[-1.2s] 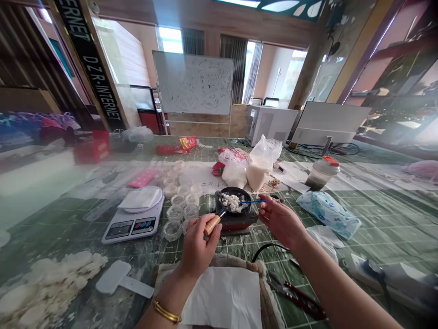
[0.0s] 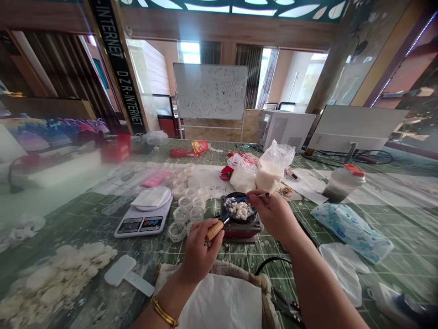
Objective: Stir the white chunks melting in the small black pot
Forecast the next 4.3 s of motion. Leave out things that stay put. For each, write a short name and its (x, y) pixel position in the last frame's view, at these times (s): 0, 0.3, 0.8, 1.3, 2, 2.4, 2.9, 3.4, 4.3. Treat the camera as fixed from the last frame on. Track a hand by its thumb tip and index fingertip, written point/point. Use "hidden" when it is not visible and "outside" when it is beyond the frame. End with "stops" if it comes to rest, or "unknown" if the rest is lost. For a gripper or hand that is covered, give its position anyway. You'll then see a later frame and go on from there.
blue-tipped stirring spatula: (246, 198) (255, 199) (258, 200) (261, 205) (254, 206) (257, 203) (251, 207) (252, 200) (260, 203)
left hand: (219, 232)/(218, 223) (220, 231)/(219, 223) (220, 231)/(219, 223) (220, 230)/(219, 223) (220, 230)/(219, 222) (220, 231)/(219, 223) (220, 230)/(219, 222) (220, 232)/(219, 223) (132, 257)/(166, 229)
right hand: (252, 196)/(248, 199) (258, 196)/(254, 201) (261, 196)/(258, 201) (262, 200)/(260, 207) (258, 203)/(256, 212) (259, 200)/(256, 206) (258, 205)/(254, 210) (256, 200)/(251, 202) (262, 199)/(259, 206)

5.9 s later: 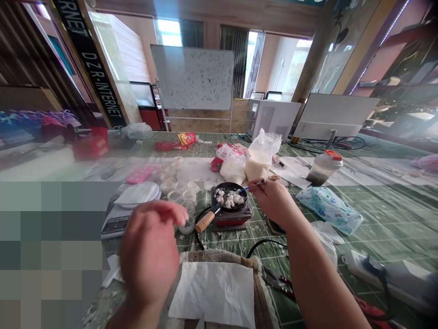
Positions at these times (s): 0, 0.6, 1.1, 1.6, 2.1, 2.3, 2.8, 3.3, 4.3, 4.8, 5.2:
blue-tipped stirring spatula: (249, 187) (251, 194) (250, 193) (246, 194) (240, 188) (235, 192) (235, 200) (247, 189) (244, 195) (245, 194) (249, 193)
right hand: (254, 185)/(250, 189) (255, 190)/(253, 198) (255, 188)/(254, 196) (247, 191)/(245, 197) (241, 189)/(237, 193) (238, 191)/(234, 194) (241, 194)/(237, 200) (250, 187)/(246, 192) (246, 192)/(242, 198) (250, 190)/(248, 197) (251, 189)/(250, 197)

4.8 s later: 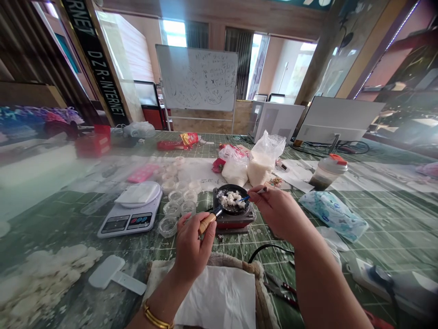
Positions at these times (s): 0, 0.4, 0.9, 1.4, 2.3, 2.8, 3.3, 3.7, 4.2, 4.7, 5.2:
blue-tipped stirring spatula: (249, 196) (253, 196) (251, 198) (248, 195) (249, 191) (246, 193) (237, 199) (240, 193) (238, 197) (248, 193) (248, 191)
right hand: (255, 193)/(252, 200) (256, 192)/(254, 200) (258, 193)/(257, 202) (252, 193)/(249, 200) (254, 191)/(249, 195) (250, 192)/(244, 195) (242, 196)/(236, 199) (244, 194)/(238, 195) (245, 195)/(239, 197) (252, 192)/(248, 195) (250, 190)/(244, 192)

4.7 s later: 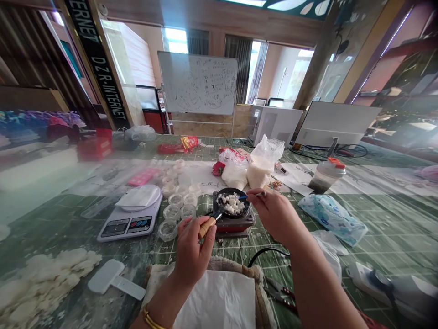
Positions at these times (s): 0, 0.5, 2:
right hand: (251, 196)/(247, 199) (250, 194)/(244, 196) (250, 200)/(246, 208)

